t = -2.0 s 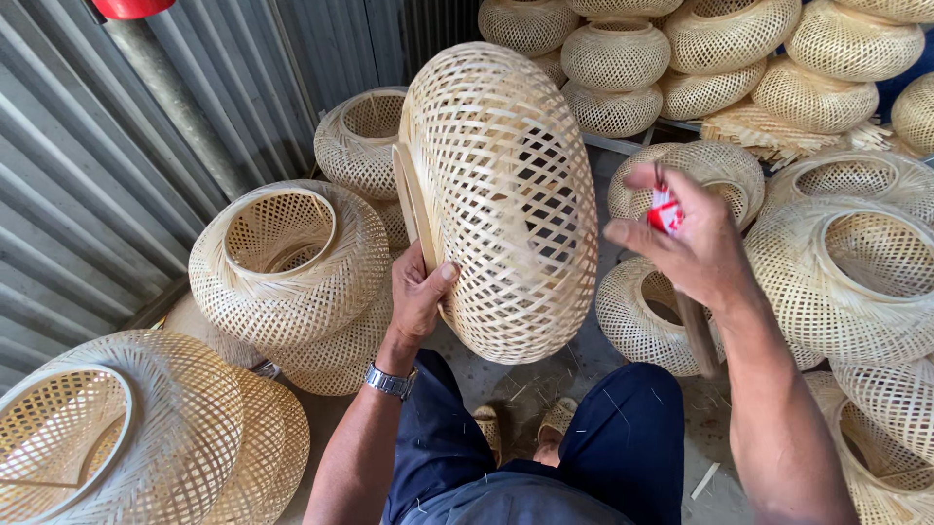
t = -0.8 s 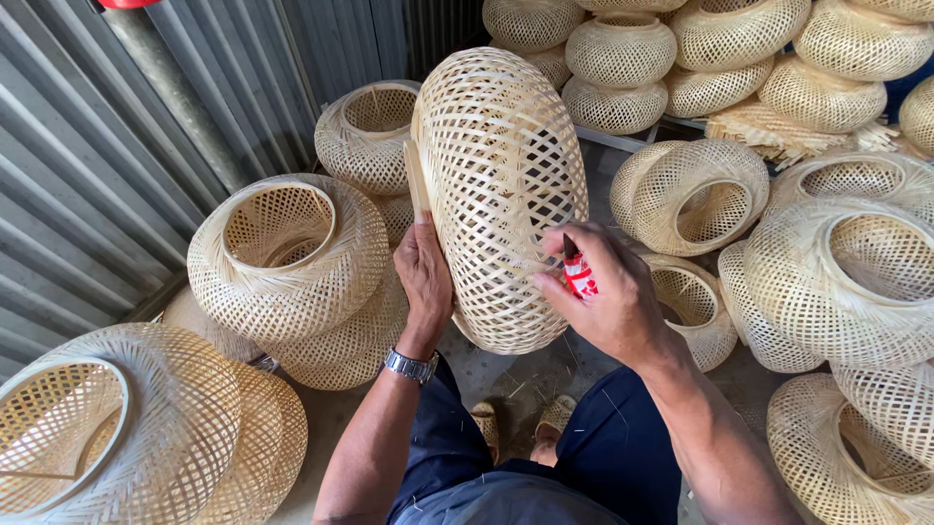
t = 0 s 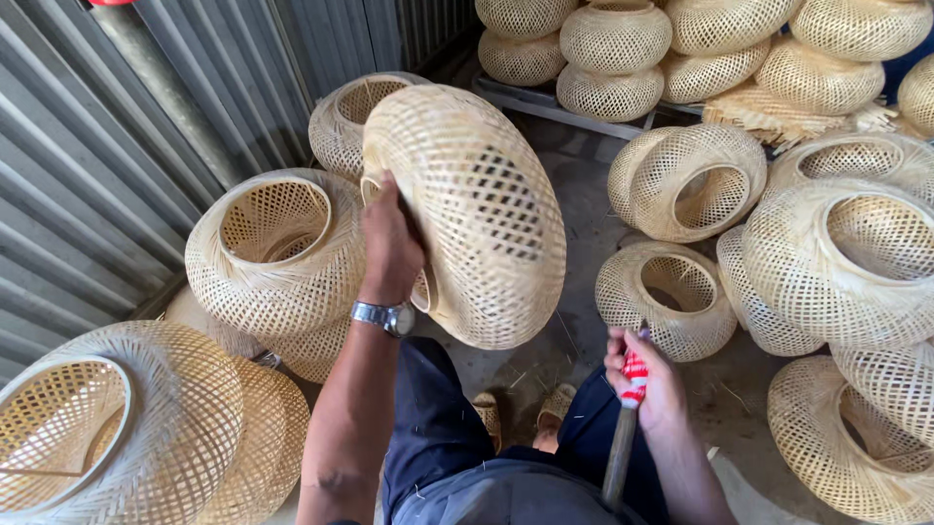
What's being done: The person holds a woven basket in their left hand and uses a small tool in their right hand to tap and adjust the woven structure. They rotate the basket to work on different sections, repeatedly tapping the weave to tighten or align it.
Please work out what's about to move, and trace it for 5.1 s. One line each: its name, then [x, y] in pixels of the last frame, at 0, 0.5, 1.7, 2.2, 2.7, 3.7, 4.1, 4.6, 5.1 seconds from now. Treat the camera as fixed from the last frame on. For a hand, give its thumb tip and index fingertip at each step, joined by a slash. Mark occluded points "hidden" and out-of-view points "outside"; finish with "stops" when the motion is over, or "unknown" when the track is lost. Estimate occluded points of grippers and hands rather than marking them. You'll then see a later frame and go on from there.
round woven bamboo basket: [467, 214] [488, 223] [499, 242] [510, 249] [502, 252] [506, 237] [506, 239] [501, 230] [502, 230]
knife with red-and-white wrapping and wooden handle: [629, 413] [643, 323] [642, 287] [605, 285] [616, 278] [641, 260] [612, 283] [642, 255] [643, 265]
left hand: [385, 176]/[409, 169] [393, 171]/[420, 164] [419, 197]/[445, 200] [438, 191]/[461, 204] [447, 184]/[468, 203] [461, 175]/[478, 188] [469, 176]/[482, 191] [461, 182]/[476, 188] [471, 186]/[483, 195]
right hand: [634, 334]/[615, 332] [619, 283]/[605, 249] [580, 294]/[585, 249] [550, 306]/[541, 255] [555, 292]/[544, 255] [583, 265]/[582, 227] [563, 288]/[555, 249] [584, 258]/[595, 217] [571, 292]/[559, 246]

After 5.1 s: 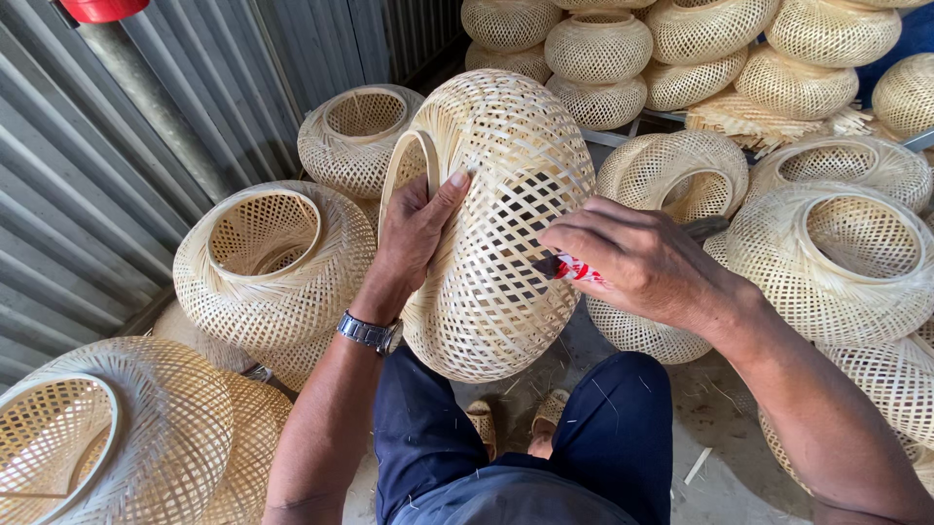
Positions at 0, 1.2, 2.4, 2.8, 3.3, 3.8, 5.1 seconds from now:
round woven bamboo basket: [489, 225] [496, 215] [487, 205] [462, 170] [473, 197] [454, 269] [457, 278]
knife with red-and-white wrapping and wooden handle: [628, 254] [611, 261] [639, 269] [602, 282] [568, 281] [593, 313] [599, 327]
left hand: [457, 181]/[469, 191] [452, 194]/[462, 200] [407, 188]/[433, 192] [424, 187]/[444, 188] [433, 205]/[453, 208] [407, 281]/[422, 318] [384, 222]/[408, 225]
right hand: [559, 283]/[546, 237] [557, 269]/[548, 233] [589, 235]/[605, 193] [549, 267]/[567, 231] [518, 273]/[537, 237] [542, 305]/[545, 244] [547, 307]/[546, 260]

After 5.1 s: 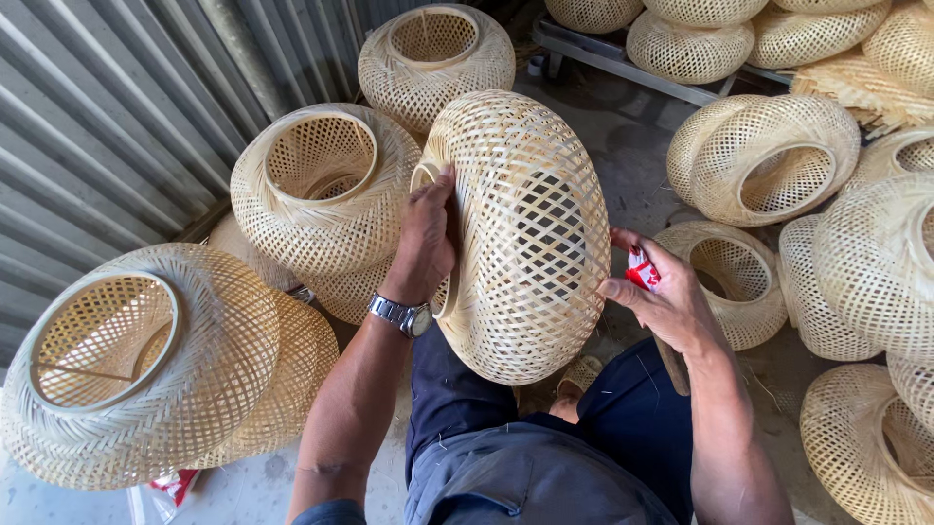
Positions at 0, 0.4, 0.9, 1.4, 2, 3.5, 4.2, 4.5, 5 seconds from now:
round woven bamboo basket: [512, 236] [516, 192] [525, 190] [528, 188] [522, 177] [518, 174] [515, 165] [517, 167] [515, 174]
knife with red-and-white wrapping and wooden handle: [657, 314] [681, 297] [667, 270] [695, 263] [773, 297] [765, 280] [669, 324] [651, 299] [686, 294]
left hand: [446, 165]/[468, 172] [463, 142]/[475, 139] [487, 132]/[505, 132] [480, 127]/[494, 132] [485, 114]/[499, 113] [483, 105]/[495, 111] [469, 104]/[485, 112] [474, 108]/[491, 111] [476, 115]/[491, 111]
right hand: [604, 283]/[611, 233] [623, 269]/[646, 236] [601, 248]/[624, 211] [634, 246]/[674, 198] [633, 284]/[631, 199] [630, 265]/[613, 191] [610, 271]/[634, 191] [598, 261]/[623, 183] [637, 250]/[642, 205]

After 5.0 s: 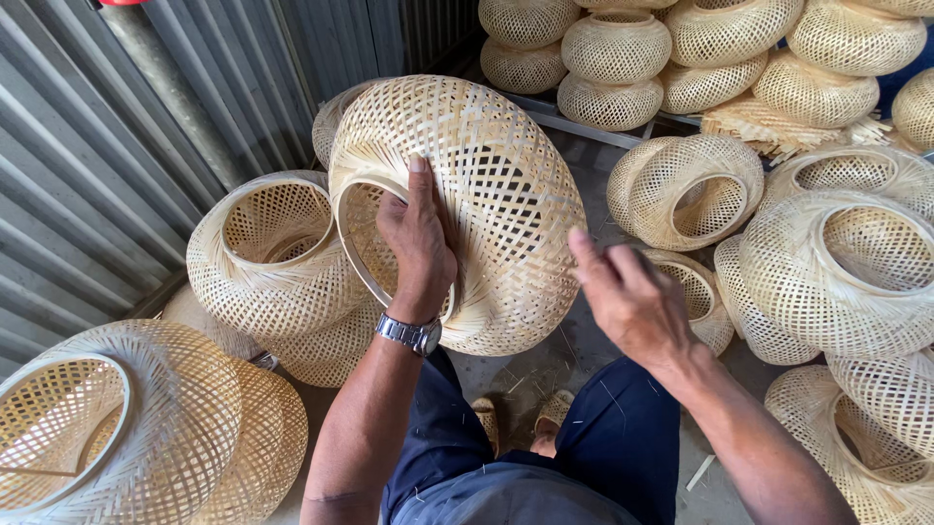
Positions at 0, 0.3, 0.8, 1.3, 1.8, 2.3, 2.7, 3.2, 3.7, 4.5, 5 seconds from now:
round woven bamboo basket: [458, 213] [456, 202] [444, 192] [463, 218] [474, 217] [473, 196] [470, 196] [476, 198] [464, 188] [476, 195] [479, 210]
knife with red-and-white wrapping and wooden handle: [628, 303] [612, 309] [593, 298] [657, 306] [676, 274] [651, 270] [621, 271] [621, 271] [607, 264] [662, 261] [594, 268]
left hand: [414, 165]/[428, 159] [422, 166]/[430, 161] [433, 173]/[437, 163] [448, 173]/[452, 171] [460, 174]/[461, 171] [433, 165]/[443, 152] [445, 167]/[455, 155] [451, 160]/[461, 151] [459, 160]/[462, 160] [433, 164]/[440, 146] [467, 179]/[468, 168]
right hand: [579, 269]/[575, 228] [568, 277]/[571, 219] [546, 272]/[558, 204] [582, 275]/[551, 238] [630, 223]/[642, 179] [594, 256]/[619, 203] [552, 253]/[564, 218] [562, 253]/[571, 217] [545, 241]/[560, 202] [606, 242]/[624, 211] [544, 247]/[556, 212]

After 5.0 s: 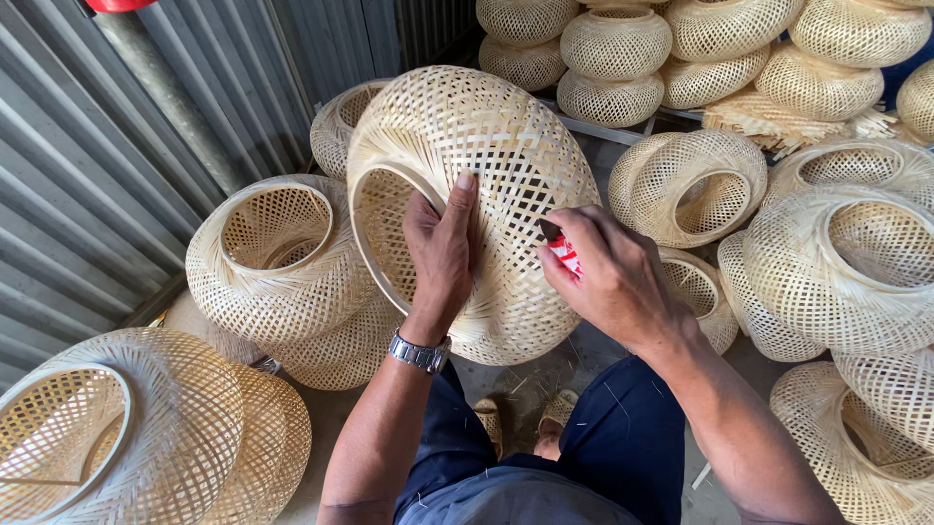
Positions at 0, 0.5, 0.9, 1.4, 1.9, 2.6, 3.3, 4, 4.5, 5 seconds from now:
round woven bamboo basket: [476, 213] [474, 212] [482, 206] [491, 213] [496, 226] [500, 206] [478, 200] [469, 188] [457, 179] [484, 240]
knife with red-and-white wrapping and wooden handle: [591, 270] [587, 272] [661, 271] [602, 280] [593, 277] [649, 301] [629, 353] [626, 353] [625, 355] [680, 315]
left hand: [463, 182]/[463, 171] [464, 180]/[465, 174] [438, 182]/[445, 169] [461, 189]/[466, 175] [476, 186]/[482, 181] [446, 191]/[459, 175] [413, 211]/[425, 190] [417, 217]/[422, 192] [416, 220]/[416, 195] [425, 200]/[440, 200]
right hand: [541, 249]/[552, 214] [544, 254]/[551, 216] [607, 227]/[636, 177] [557, 266]/[557, 225] [556, 278]/[539, 232] [607, 260]/[615, 221] [585, 305]/[591, 251] [574, 284]/[584, 222] [570, 281]/[576, 225] [605, 292]/[573, 256]

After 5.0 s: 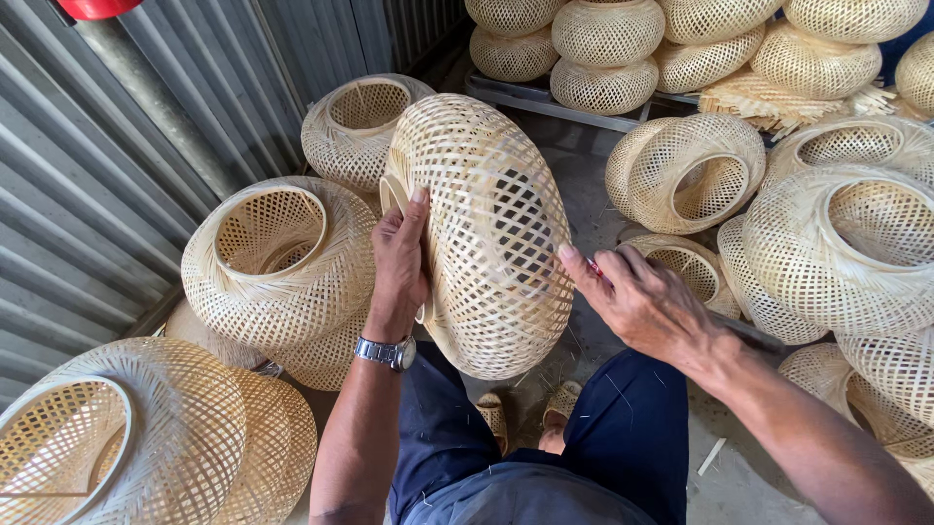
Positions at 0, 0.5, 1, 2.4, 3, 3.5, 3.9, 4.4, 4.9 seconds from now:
round woven bamboo basket: [479, 235] [466, 210] [440, 188] [471, 236] [435, 195] [421, 182] [486, 216] [480, 219] [489, 220]
knife with red-and-white wrapping and wooden handle: [680, 303] [669, 343] [620, 336] [700, 301] [610, 334] [647, 305] [650, 254] stops
left hand: [416, 198]/[432, 197] [417, 199]/[421, 183] [434, 212]/[427, 190] [473, 190]/[464, 210] [470, 212]/[451, 207] [442, 203]/[433, 194] [474, 205]/[470, 190] [494, 200]/[491, 190] [504, 204]/[498, 194]
right hand: [604, 283]/[568, 248] [615, 265]/[627, 195] [550, 279]/[563, 204] [598, 288]/[558, 256] [570, 261]/[571, 224] [592, 262]/[607, 197] [576, 266]/[557, 198] [551, 286]/[529, 231] [556, 290]/[535, 234]

